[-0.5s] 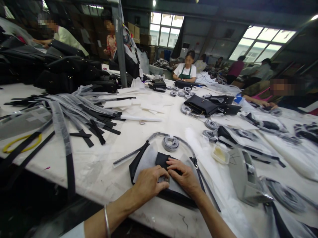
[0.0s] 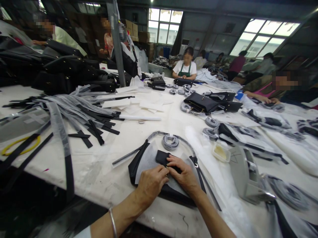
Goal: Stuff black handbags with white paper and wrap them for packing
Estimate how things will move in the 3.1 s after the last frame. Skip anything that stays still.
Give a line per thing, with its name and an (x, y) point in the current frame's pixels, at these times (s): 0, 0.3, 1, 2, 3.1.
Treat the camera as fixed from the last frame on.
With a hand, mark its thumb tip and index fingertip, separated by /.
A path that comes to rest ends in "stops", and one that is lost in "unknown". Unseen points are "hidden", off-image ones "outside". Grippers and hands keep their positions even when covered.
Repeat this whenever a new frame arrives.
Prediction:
black handbag with tissue-covered flap: (164, 172) (164, 173) (164, 173) (163, 170) (159, 164)
left hand: (166, 179)/(168, 175) (164, 187)/(169, 177) (166, 198)/(171, 181) (166, 196)/(165, 190) (156, 150)/(149, 145)
right hand: (169, 168)/(167, 166) (168, 171)/(165, 171) (169, 172)/(165, 172) (168, 167)/(168, 162) (166, 152)/(172, 153)

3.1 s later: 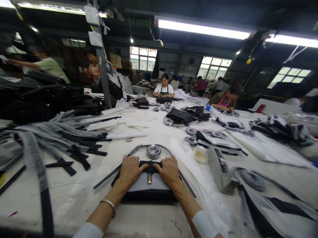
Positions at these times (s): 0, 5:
right hand: (154, 164)/(160, 165) (136, 130)/(138, 124)

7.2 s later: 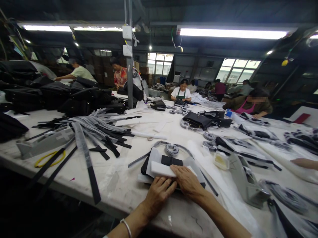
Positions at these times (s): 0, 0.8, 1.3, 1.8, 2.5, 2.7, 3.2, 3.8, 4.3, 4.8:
black handbag with tissue-covered flap: (171, 169) (173, 172) (172, 170) (172, 170) (169, 165) (166, 161) (162, 154) (160, 154) (162, 154) (168, 156)
white rectangular foam pad: (171, 172) (173, 176) (173, 174) (173, 173) (168, 164) (165, 160) (161, 151) (160, 150) (163, 150) (168, 152)
thin translucent white paper strip: hidden hidden hidden hidden hidden hidden hidden (216, 184) (194, 182) (186, 192)
left hand: (173, 189)/(177, 183) (167, 189)/(175, 187) (171, 184)/(176, 175) (173, 188)/(177, 178) (170, 173)/(175, 165) (167, 170)/(173, 164) (158, 160)/(164, 153) (158, 158)/(161, 151) (158, 159)/(161, 151) (163, 162)/(171, 154)
right hand: (176, 176)/(170, 168) (173, 188)/(169, 171) (186, 187)/(177, 175) (180, 189)/(177, 175) (178, 173)/(173, 162) (175, 175)/(169, 159) unknown

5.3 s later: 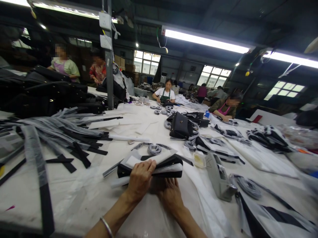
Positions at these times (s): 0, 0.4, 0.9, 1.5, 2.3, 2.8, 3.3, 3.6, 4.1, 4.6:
black handbag with tissue-covered flap: (151, 165) (154, 173) (153, 173) (153, 174) (153, 174) (153, 175) (154, 175) stops
white rectangular foam pad: (151, 161) (156, 176) stops
thin translucent white paper strip: (164, 202) (166, 174) (167, 148) (166, 154) (167, 179) (169, 174) (169, 174) (169, 174) (172, 174) (174, 185)
left hand: (149, 171)/(156, 162) (158, 188)/(161, 181) (158, 188)/(161, 181) (158, 189)/(163, 182) (162, 191)/(165, 182) (166, 193)/(170, 184) (168, 193)/(173, 187) (166, 193)/(173, 187) (166, 195)/(174, 191) (166, 194)/(174, 189)

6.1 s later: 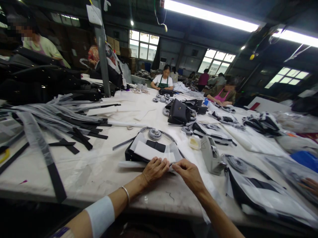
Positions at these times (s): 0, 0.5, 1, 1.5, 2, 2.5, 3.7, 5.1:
black handbag with tissue-covered flap: (155, 153) (152, 138) (150, 137) (149, 139) (153, 150) stops
white rectangular foam pad: (155, 155) (151, 133) (149, 132) (148, 134) (153, 153) stops
thin translucent white paper strip: (171, 163) (170, 157) (164, 160) (165, 155) (169, 181) (168, 171) (167, 155) (166, 156)
left hand: (164, 167)/(169, 163) (159, 143)/(164, 135) (156, 141)/(162, 133) (156, 144)/(162, 136) (164, 165)/(169, 161) (164, 171)/(168, 164) (162, 166)/(168, 163) (163, 167)/(164, 151)
right hand: (173, 163)/(175, 171) (178, 194)/(172, 193) (167, 145)/(167, 146) unknown

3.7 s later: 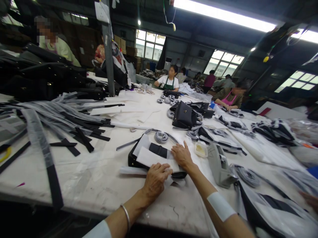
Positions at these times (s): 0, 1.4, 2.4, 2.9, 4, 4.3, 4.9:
piece of clear tape: hidden hidden hidden hidden (234, 182) (185, 162) (169, 163)
left hand: (166, 174)/(172, 171) (166, 176)/(169, 159) (173, 184)/(174, 169) (168, 178)/(173, 170) (172, 182)/(173, 169) stops
right hand: (171, 151)/(169, 153) (172, 158)/(170, 160) (172, 159)/(171, 160) (237, 167)/(235, 168) (233, 181)/(237, 189) (189, 164)/(189, 168) (168, 165)/(168, 157)

